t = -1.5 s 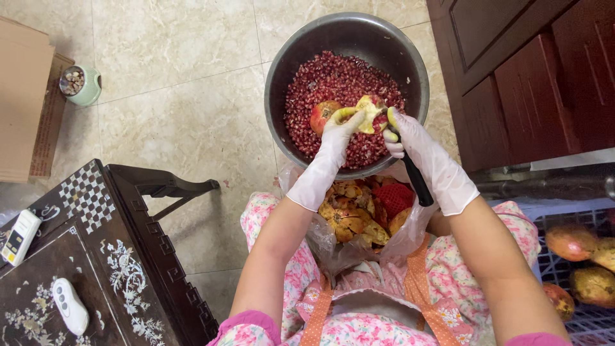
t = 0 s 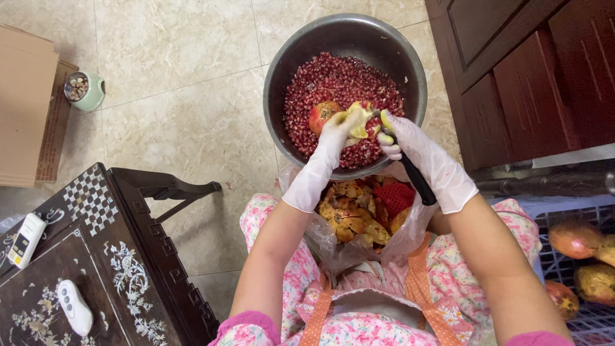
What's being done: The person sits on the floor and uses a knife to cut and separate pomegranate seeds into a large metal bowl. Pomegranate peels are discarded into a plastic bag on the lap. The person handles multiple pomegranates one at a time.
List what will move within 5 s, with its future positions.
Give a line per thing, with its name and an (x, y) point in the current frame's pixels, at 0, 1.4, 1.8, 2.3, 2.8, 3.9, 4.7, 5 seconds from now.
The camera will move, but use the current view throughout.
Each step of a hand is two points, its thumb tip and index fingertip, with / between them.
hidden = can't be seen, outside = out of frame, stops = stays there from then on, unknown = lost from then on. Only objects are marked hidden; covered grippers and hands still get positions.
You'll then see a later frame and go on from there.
black-handled knife: (406, 161) (392, 170) (392, 166) (390, 169) (397, 170) (413, 159) stops
yellow pomegranate rind piece: (361, 119) (344, 115) (347, 119) (345, 120) (343, 123) hidden hidden hidden
left hand: (350, 113)/(351, 117) (346, 118)/(341, 106) (346, 120)/(347, 108) (339, 117)/(345, 107) (347, 124)/(346, 117) (351, 147)/(354, 136) (339, 122)/(339, 113) (345, 133)/(343, 125)
right hand: (383, 111)/(383, 135) (372, 129)/(361, 118) (375, 123)/(368, 134) (375, 126)/(366, 132) (375, 127)/(371, 110) (400, 106)/(391, 96) (398, 107)/(386, 99) (395, 109)/(383, 106)

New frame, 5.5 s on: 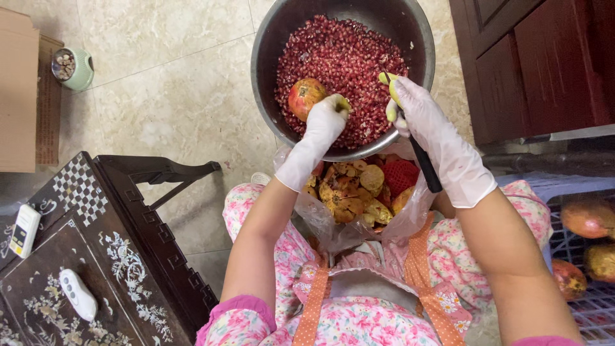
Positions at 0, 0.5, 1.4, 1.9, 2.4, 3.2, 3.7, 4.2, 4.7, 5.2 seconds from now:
black-handled knife: (413, 140) (413, 141) (414, 143) (415, 145) (409, 144) (385, 159) (378, 165) (381, 161) (388, 158) (387, 168)
left hand: (341, 113)/(346, 109) (348, 110)/(349, 103) (342, 115)/(344, 95) (369, 159)/(365, 161) (335, 121)/(306, 74) (328, 87)/(318, 71) (332, 87)/(314, 62) (339, 91)/(317, 68) (316, 81)/(317, 71) (303, 78)/(311, 69)
right hand: (395, 84)/(382, 83) (393, 85)/(378, 82) (392, 89)/(378, 86) (393, 90)/(379, 87) (393, 90)/(376, 89) (356, 123)/(353, 98) (352, 124)/(342, 116) (355, 117)/(349, 105) (354, 126)/(361, 89) (351, 127)/(358, 97)

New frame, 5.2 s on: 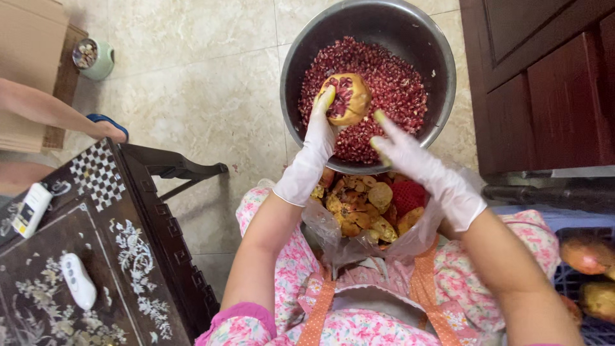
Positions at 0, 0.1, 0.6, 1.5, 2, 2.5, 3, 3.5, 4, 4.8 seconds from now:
black-handled knife: (402, 182) (402, 184) (397, 174) (400, 172) (402, 171) (402, 171) (402, 171) (402, 171) (405, 171) (409, 170)
red-yellow pomegranate with cut top: (345, 99) (346, 98) (355, 105) (361, 111) (359, 103) (357, 101) (355, 98) (360, 101) (361, 105) (366, 98)
left hand: (330, 89)/(336, 82) (335, 91)/(329, 89) (360, 104)/(345, 83) (341, 92)/(373, 111) (356, 103)/(347, 84) (355, 93)/(347, 82) (335, 85)/(349, 82) (360, 98)/(348, 76) (349, 91)/(353, 83) (354, 96)/(344, 86)
right hand: (371, 140)/(378, 113) (364, 143)/(365, 119) (379, 135)/(370, 114) (389, 137)/(386, 99) (381, 133)/(369, 116) (377, 133)/(380, 103) (384, 133)/(391, 99) (382, 133)/(369, 114) (379, 136)/(387, 102) (387, 136)/(372, 119)

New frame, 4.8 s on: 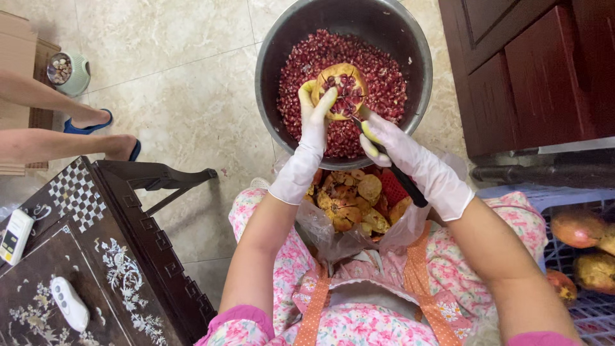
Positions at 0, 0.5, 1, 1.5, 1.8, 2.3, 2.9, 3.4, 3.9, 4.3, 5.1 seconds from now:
black-handled knife: (390, 161) (387, 157) (383, 153) (381, 149) (381, 146) (390, 144) (389, 114) (412, 92) (367, 125) (362, 130) (359, 127)
red-yellow pomegranate with cut top: (340, 91) (343, 96) (344, 100) (360, 106) (361, 104) (353, 107) (335, 86) (343, 97) (350, 99) stops
left hand: (330, 90)/(320, 81) (346, 102)/(328, 78) (322, 83)/(343, 85) (368, 108)/(347, 89) (365, 117)/(338, 86) (323, 84)/(343, 90) (309, 76)/(322, 72) (339, 100)/(332, 99) (333, 97)/(349, 91) (343, 97)/(354, 92) (349, 102)/(352, 101)
right hand: (365, 128)/(350, 112) (363, 122)/(355, 113) (371, 119)/(369, 95) (378, 85)/(364, 97) (376, 79)/(360, 90) (376, 88)/(366, 94) (346, 126)/(356, 63) (434, 69)/(404, 73) (368, 142)/(373, 116) (365, 151)/(359, 148) (365, 146)/(361, 141)

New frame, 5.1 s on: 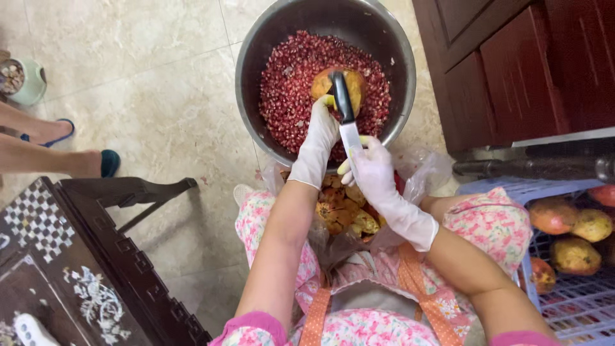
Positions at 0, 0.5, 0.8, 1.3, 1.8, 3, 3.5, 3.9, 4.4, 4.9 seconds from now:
black-handled knife: (348, 123) (360, 116) (365, 109) (350, 127) (375, 97) (346, 121) (377, 110) (347, 124) (356, 116) (383, 93)
red-yellow pomegranate with cut top: (338, 92) (341, 83) (337, 86) (351, 89) (353, 82) (338, 84) (341, 79) (340, 88) (343, 83) (346, 78)
left hand: (334, 96)/(338, 94) (343, 88)/(349, 85) (345, 82)/(344, 79) (328, 86)/(340, 87) (344, 81)/(349, 79) (327, 81)/(339, 76) (328, 84)/(339, 79) (329, 90)/(341, 81) (337, 95)/(347, 89) (340, 91)/(345, 87)
right hand: (355, 142)/(351, 137) (364, 132)/(358, 135) (370, 121)/(360, 124) (363, 139)/(353, 140) (375, 125)/(365, 129) (361, 141)/(352, 149) (358, 146)/(349, 149) (355, 144)/(347, 148) (368, 140)/(359, 143) (373, 134)/(362, 134)

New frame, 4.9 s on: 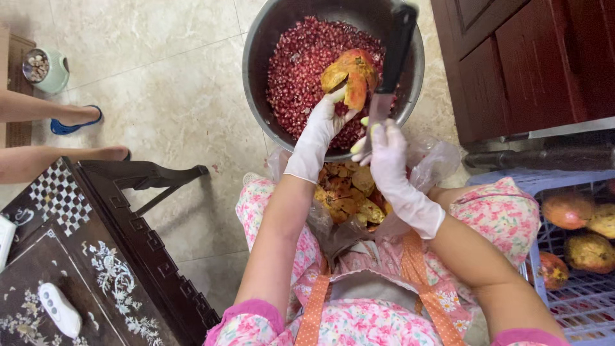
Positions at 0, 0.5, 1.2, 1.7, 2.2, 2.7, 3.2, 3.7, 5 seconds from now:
black-handled knife: (384, 92) (369, 92) (361, 111) (343, 121) (340, 124) (375, 89) (365, 89) (373, 105) (346, 120)
red-yellow pomegranate with cut top: (350, 78) (338, 81) (334, 82) (333, 91) (333, 88) (334, 73) (336, 76) (340, 88) (333, 92)
left hand: (343, 91)/(349, 87) (341, 87)/(343, 84) (332, 90)/(332, 80) (322, 85)/(331, 81) (328, 87)/(338, 83) (334, 89)/(340, 80) (324, 79)/(337, 81) (339, 97)/(344, 70) (320, 84)/(332, 76)
right hand: (374, 133)/(363, 134) (369, 133)/(360, 134) (365, 135)/(353, 143) (356, 143)/(347, 154) (354, 151)/(347, 154) (360, 141)/(352, 141) (371, 129)/(361, 129) (384, 130)/(369, 134) (359, 146)/(352, 153)

